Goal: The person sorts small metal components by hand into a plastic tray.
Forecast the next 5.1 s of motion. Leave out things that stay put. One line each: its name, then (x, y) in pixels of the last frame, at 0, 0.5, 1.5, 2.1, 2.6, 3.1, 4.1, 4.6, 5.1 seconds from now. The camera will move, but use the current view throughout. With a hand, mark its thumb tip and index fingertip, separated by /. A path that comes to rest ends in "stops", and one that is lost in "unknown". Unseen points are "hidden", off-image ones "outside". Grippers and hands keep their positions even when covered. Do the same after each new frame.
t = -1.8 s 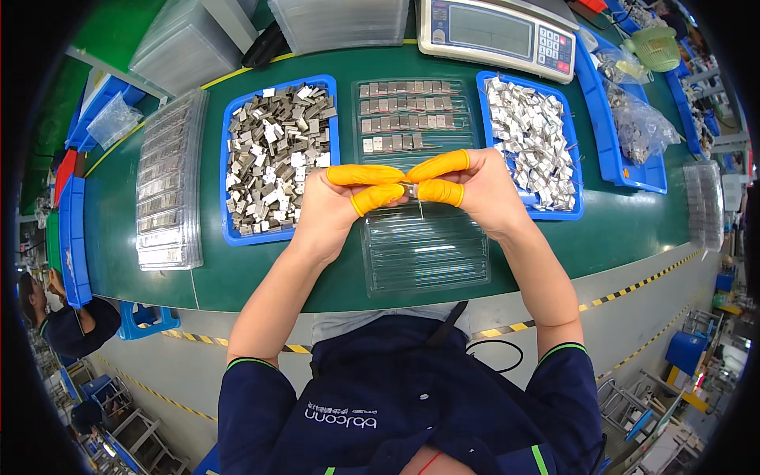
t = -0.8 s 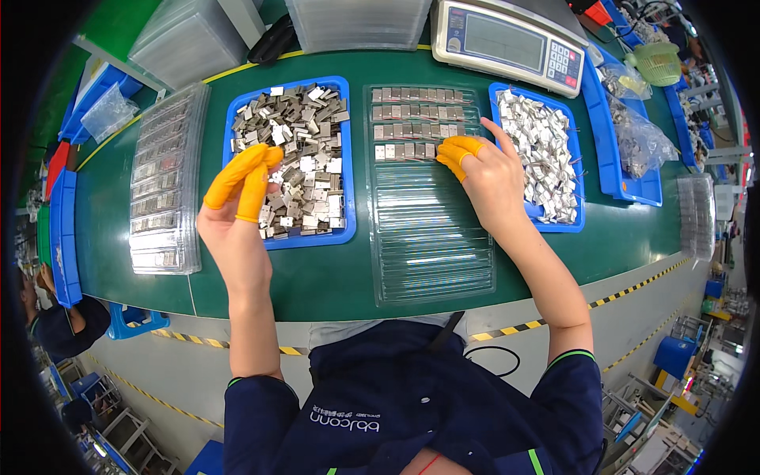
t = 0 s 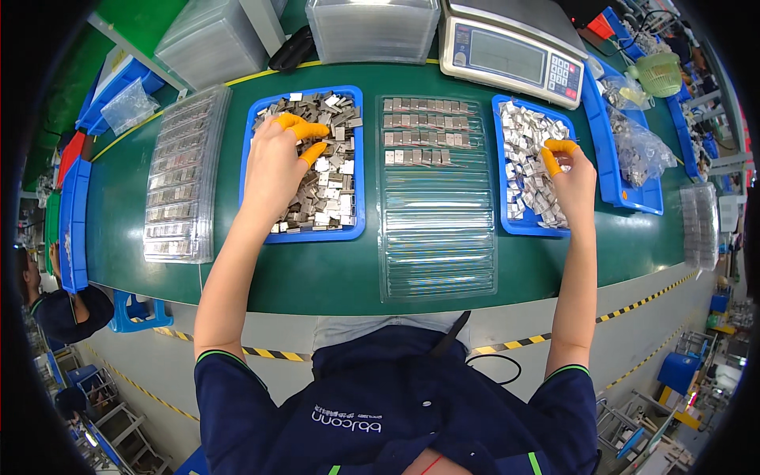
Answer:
grey metal shell: hidden (310, 127) (410, 174) (423, 211) (469, 155) (420, 189) (462, 154) (457, 160) (452, 156)
white insert with wires: (544, 147) (557, 150) (420, 173) (426, 211) hidden hidden hidden hidden hidden
left hand: (316, 147)/(317, 129) (304, 131)/(304, 124) (402, 185)/(403, 169) (409, 216)/(416, 199) (390, 177)/(394, 155) (412, 206)/(419, 196) (455, 158)/(453, 157) (446, 207)/(443, 157) (448, 204)/(444, 151)
right hand: (546, 154)/(552, 145) (552, 149)/(560, 149) (435, 180)/(431, 170) (422, 223)/(421, 198) (479, 159)/(482, 148) (434, 210)/(435, 195) (479, 177)/(484, 161) (478, 170)/(472, 161) (482, 160)/(480, 148)

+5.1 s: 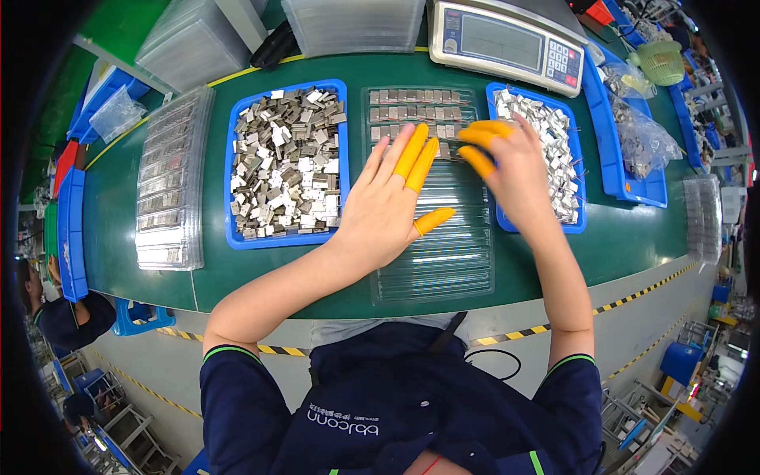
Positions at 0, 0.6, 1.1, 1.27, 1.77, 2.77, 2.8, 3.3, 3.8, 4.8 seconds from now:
grey metal shell: hidden hidden (284, 118) (303, 125) (397, 145) (411, 168) (413, 173) (420, 172) (421, 175) (429, 187)
white insert with wires: hidden hidden (543, 157) (561, 136) (432, 140) (420, 169) (420, 175) (424, 171) hidden hidden
left hand: (443, 201)/(437, 145) (295, 149)/(290, 137) (263, 130)/(281, 120) (284, 137)/(299, 126) (398, 159)/(393, 141) (395, 174)/(398, 156) (395, 177)/(399, 159) (414, 188)/(416, 156) (405, 174)/(418, 165) (423, 178)/(424, 182)
right hand: (479, 154)/(477, 140) (544, 153)/(550, 142) (554, 161)/(561, 152) (566, 139)/(573, 133) (444, 141)/(438, 121) (429, 174)/(423, 155) (430, 176)/(423, 158) (434, 181)/(436, 160) (434, 196)/(436, 180) (454, 204)/(457, 189)

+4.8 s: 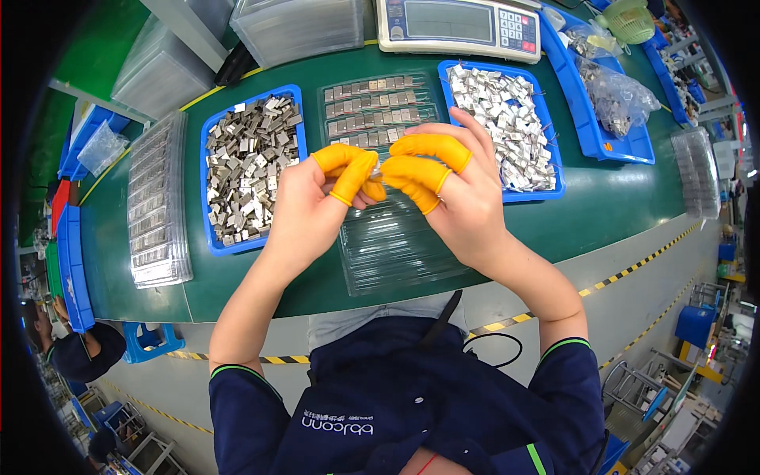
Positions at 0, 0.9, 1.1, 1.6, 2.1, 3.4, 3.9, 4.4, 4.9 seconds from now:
grey metal shell: (378, 171) (412, 134) stops
grey metal shell: hidden hidden hidden hidden (259, 157) (356, 142) (366, 154) (371, 161) (363, 144)
white insert with wires: hidden hidden hidden hidden (512, 117) (368, 139) (372, 161) (374, 161) hidden
left hand: (368, 163)/(374, 167) (249, 184)/(263, 172) (236, 187)/(245, 172) (259, 164)/(255, 148) (259, 157)/(254, 151) (338, 149)/(347, 132) (345, 155)/(351, 135) (358, 162)/(367, 132) (360, 155)/(369, 141)
right hand: (405, 183)/(401, 167) (441, 139)/(433, 131) (462, 124)/(457, 108) (506, 122)/(513, 112) (517, 124)/(518, 112) (382, 148)/(379, 125) (380, 166)/(379, 137) (369, 183)/(363, 146) (371, 170)/(375, 128)

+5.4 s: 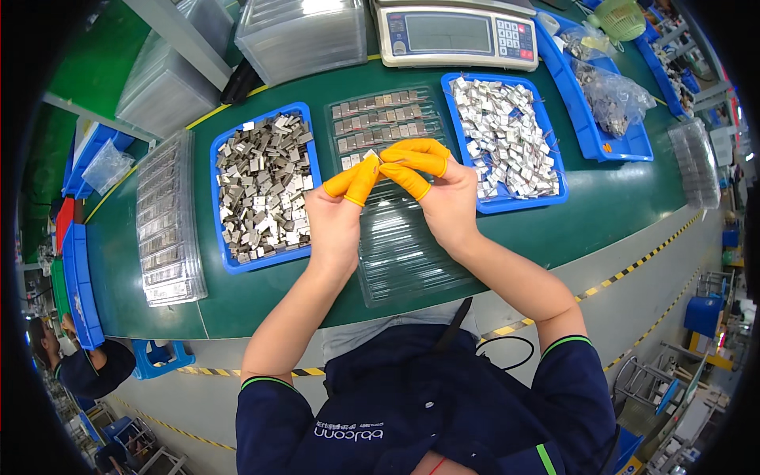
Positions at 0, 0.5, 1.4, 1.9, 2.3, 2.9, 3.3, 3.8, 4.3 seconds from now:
grey metal shell: (370, 156) (416, 187) (433, 142) (430, 144) stops
grey metal shell: hidden hidden hidden hidden hidden hidden hidden (250, 155) (335, 148)
white insert with wires: hidden hidden hidden hidden hidden hidden hidden (522, 110) (487, 76)
left hand: (372, 171)/(377, 159) (404, 204)/(404, 186) (394, 159)/(387, 125) (423, 186)/(422, 149) (434, 190)/(425, 147) (245, 185)/(239, 169) (269, 159)/(261, 140) (245, 167)/(244, 148) (333, 161)/(335, 138)
right hand: (389, 178)/(386, 161) (429, 202)/(420, 196) (449, 143)/(447, 137) (452, 148)/(445, 143) (476, 139)/(461, 132) (503, 140)/(505, 128) (517, 139)/(526, 129) (529, 109)/(534, 94) (499, 82)/(494, 66)

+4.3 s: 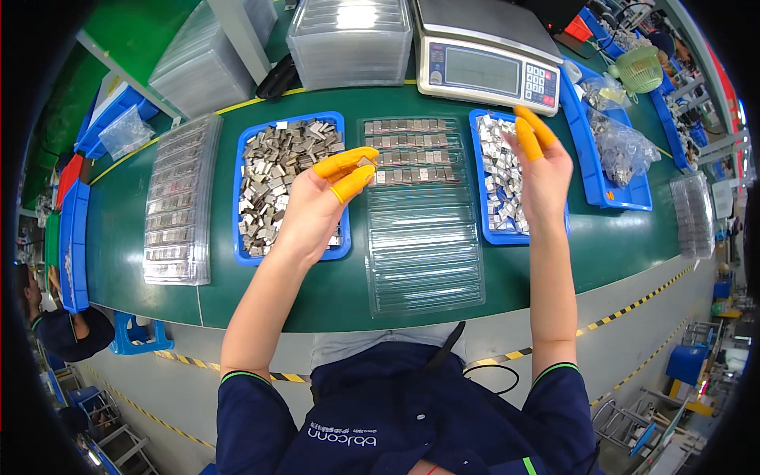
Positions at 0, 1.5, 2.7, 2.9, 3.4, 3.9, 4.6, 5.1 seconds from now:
grey metal shell: (368, 162) (384, 182) (396, 205) (399, 206) (382, 215) (376, 202) (372, 177) (372, 177)
white insert with wires: (513, 119) (394, 186) (404, 212) hidden hidden hidden hidden hidden
left hand: (365, 173)/(368, 152) (374, 186)/(381, 176) (384, 210)/(385, 180) (392, 211)/(396, 184) (379, 224)/(378, 215) (331, 206)/(333, 189) (395, 322)/(399, 299) (390, 299)/(396, 282)
right hand: (524, 126)/(521, 110) (408, 195)/(411, 177) (398, 227)/(398, 198) (405, 224)/(406, 196) (399, 231)/(393, 215) (404, 202)/(399, 190) (467, 162)/(473, 148) (523, 169)/(529, 155)

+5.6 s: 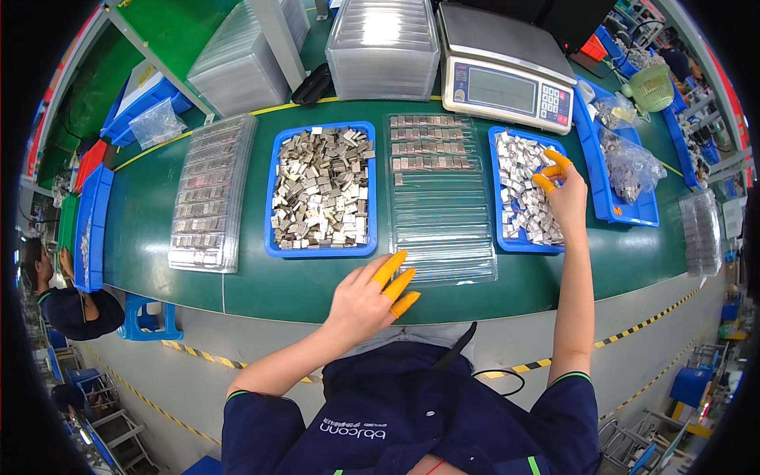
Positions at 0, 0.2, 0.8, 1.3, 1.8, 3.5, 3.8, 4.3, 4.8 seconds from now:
white insert with wires: hidden (539, 168) (543, 168) (533, 160) (524, 166) (423, 191) (425, 199) (425, 199) hidden
left hand: (404, 288)/(407, 271) (352, 210)/(345, 182) (335, 164)/(336, 154) (326, 157)/(320, 143) (371, 164)/(372, 158) (404, 196)/(406, 186) (410, 201)/(413, 194) (412, 206)/(421, 202) (322, 203)/(332, 189)
right hand: (538, 177)/(545, 159) (541, 173)/(548, 161) (545, 171)/(550, 160) (533, 165)/(538, 156) (525, 172)/(529, 163) (437, 203)/(432, 185) (433, 206)/(431, 190) (429, 206)/(425, 194) (422, 185)/(423, 178)

